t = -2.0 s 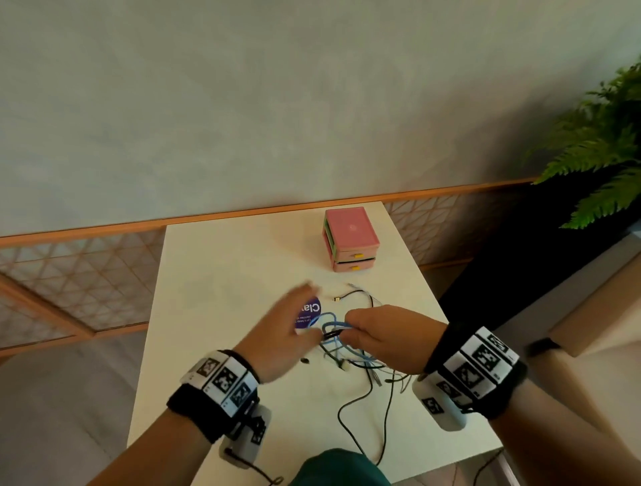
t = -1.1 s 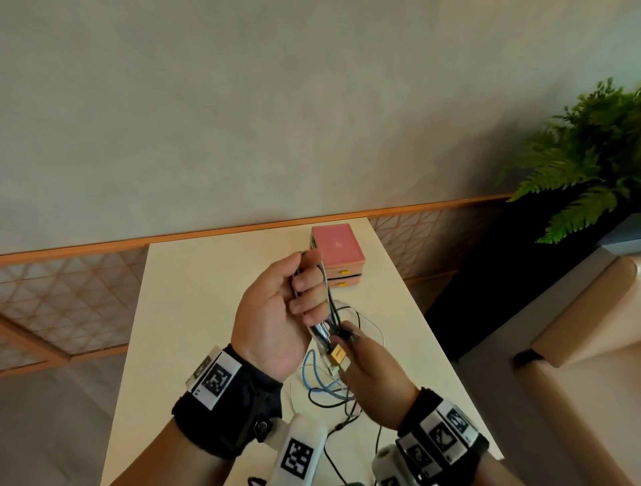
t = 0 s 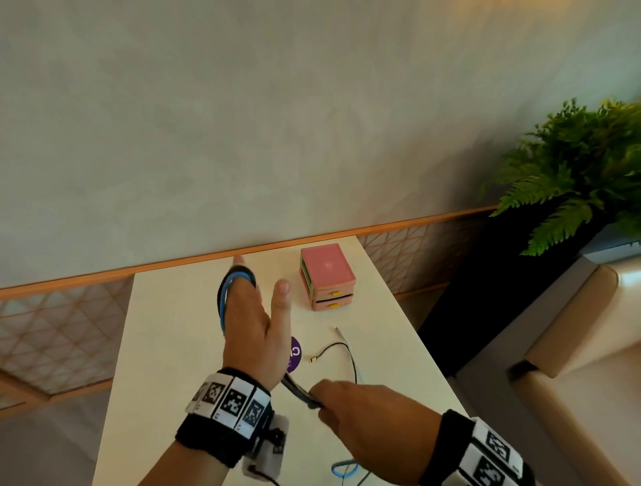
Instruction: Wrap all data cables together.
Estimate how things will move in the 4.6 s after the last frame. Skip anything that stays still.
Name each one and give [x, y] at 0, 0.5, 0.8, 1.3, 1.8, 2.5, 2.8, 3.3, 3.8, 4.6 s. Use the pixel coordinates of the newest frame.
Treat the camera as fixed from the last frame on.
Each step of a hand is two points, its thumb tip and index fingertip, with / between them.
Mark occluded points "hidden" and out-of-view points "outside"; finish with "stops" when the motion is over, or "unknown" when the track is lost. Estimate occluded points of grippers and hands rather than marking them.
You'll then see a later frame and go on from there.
bundle of blue, black and white data cables: [233, 291] [364, 256] [366, 278] [346, 269] [309, 260] [354, 298] [344, 314] [304, 283] [299, 272] [332, 328]
left hand: [286, 287]/[271, 283] [362, 272]/[359, 312] [378, 266]/[389, 275] [354, 245]/[362, 245] [337, 266]/[341, 268] [371, 306]/[350, 323] [347, 284]/[327, 326] [312, 241]/[316, 264] [338, 271]/[313, 283] [343, 273]/[329, 313]
right hand: [322, 405]/[317, 400] [379, 233]/[377, 242] [366, 274]/[347, 270] [348, 294]/[331, 303] [325, 346]/[321, 357] [363, 311]/[357, 308] [353, 284]/[357, 272] [309, 343]/[304, 349] [344, 335]/[337, 330] [345, 268]/[328, 282]

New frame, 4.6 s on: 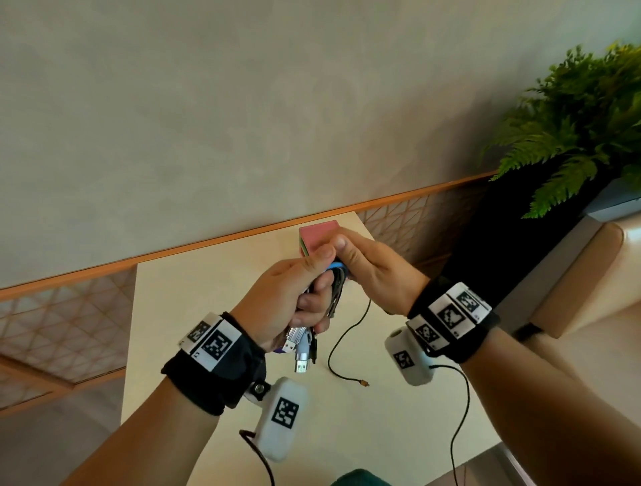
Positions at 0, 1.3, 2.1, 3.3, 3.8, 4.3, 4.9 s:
bundle of blue, black and white data cables: [324, 301] [328, 270] [278, 273] [313, 290] [270, 278] [330, 324] [368, 355]
left hand: [331, 245]/[320, 287] [342, 258]/[345, 250] [282, 292]/[269, 259] [330, 283]/[328, 279] [283, 254]/[281, 267] [358, 337]/[323, 332] [375, 380]/[364, 343]
right hand: [334, 240]/[319, 256] [351, 231]/[311, 235] [359, 350]/[360, 356] [334, 296]/[323, 305] [329, 347]/[311, 316] [353, 313]/[354, 315] [348, 310]/[359, 307]

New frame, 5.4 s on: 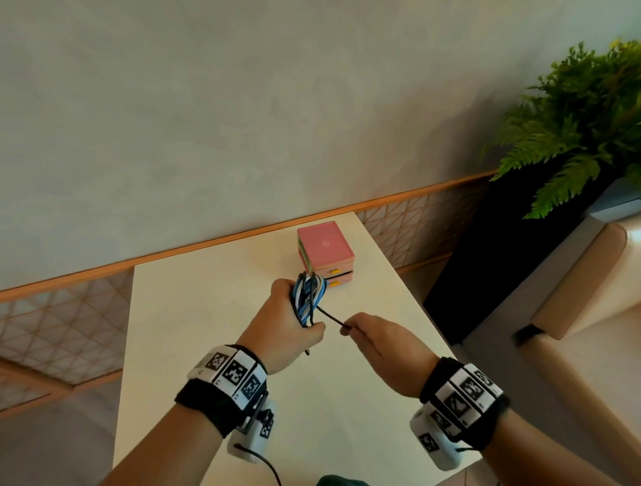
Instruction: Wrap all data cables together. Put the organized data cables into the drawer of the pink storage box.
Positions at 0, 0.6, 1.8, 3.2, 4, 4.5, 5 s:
bundle of blue, black and white data cables: [307, 299] [350, 366] [356, 307] [335, 287] [340, 284] stops
pink drawer with yellow handle: [335, 280] [335, 280] [335, 280] [342, 287] stops
left hand: [323, 321]/[302, 292] [335, 366]/[338, 361] [355, 312]/[342, 300] [328, 289]/[334, 298] [339, 281]/[323, 283] [342, 291]/[331, 284] [325, 313]/[333, 293]
right hand: [354, 329]/[342, 332] [344, 325]/[340, 323] [358, 306]/[343, 313] [343, 308]/[338, 311] [341, 312]/[337, 313] [343, 308]/[338, 310] [343, 307]/[339, 308]

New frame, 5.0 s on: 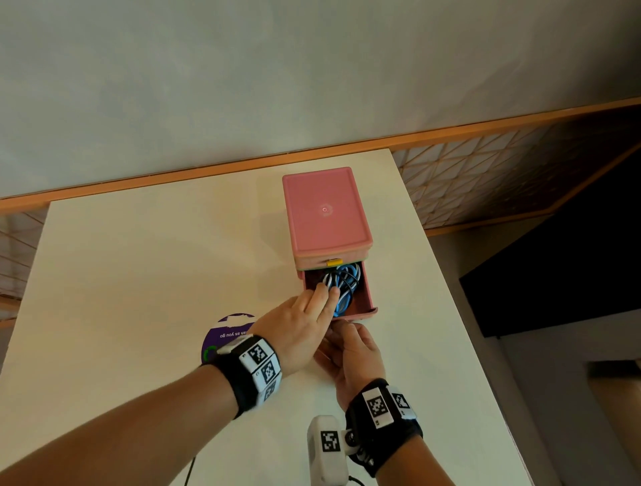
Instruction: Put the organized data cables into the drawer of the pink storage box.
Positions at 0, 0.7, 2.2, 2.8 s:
bundle of blue, black and white data cables: [342, 286] [344, 282] [340, 273] [334, 273]
pink drawer with yellow handle: [339, 293] [339, 287] [336, 276] [335, 276]
left hand: [304, 330]/[324, 295] [321, 292]/[336, 263] [335, 309]/[328, 290] [310, 274]/[296, 275]
right hand: [335, 323]/[329, 322] [338, 309]/[327, 314] [346, 270]/[326, 287] [336, 288]/[323, 296]

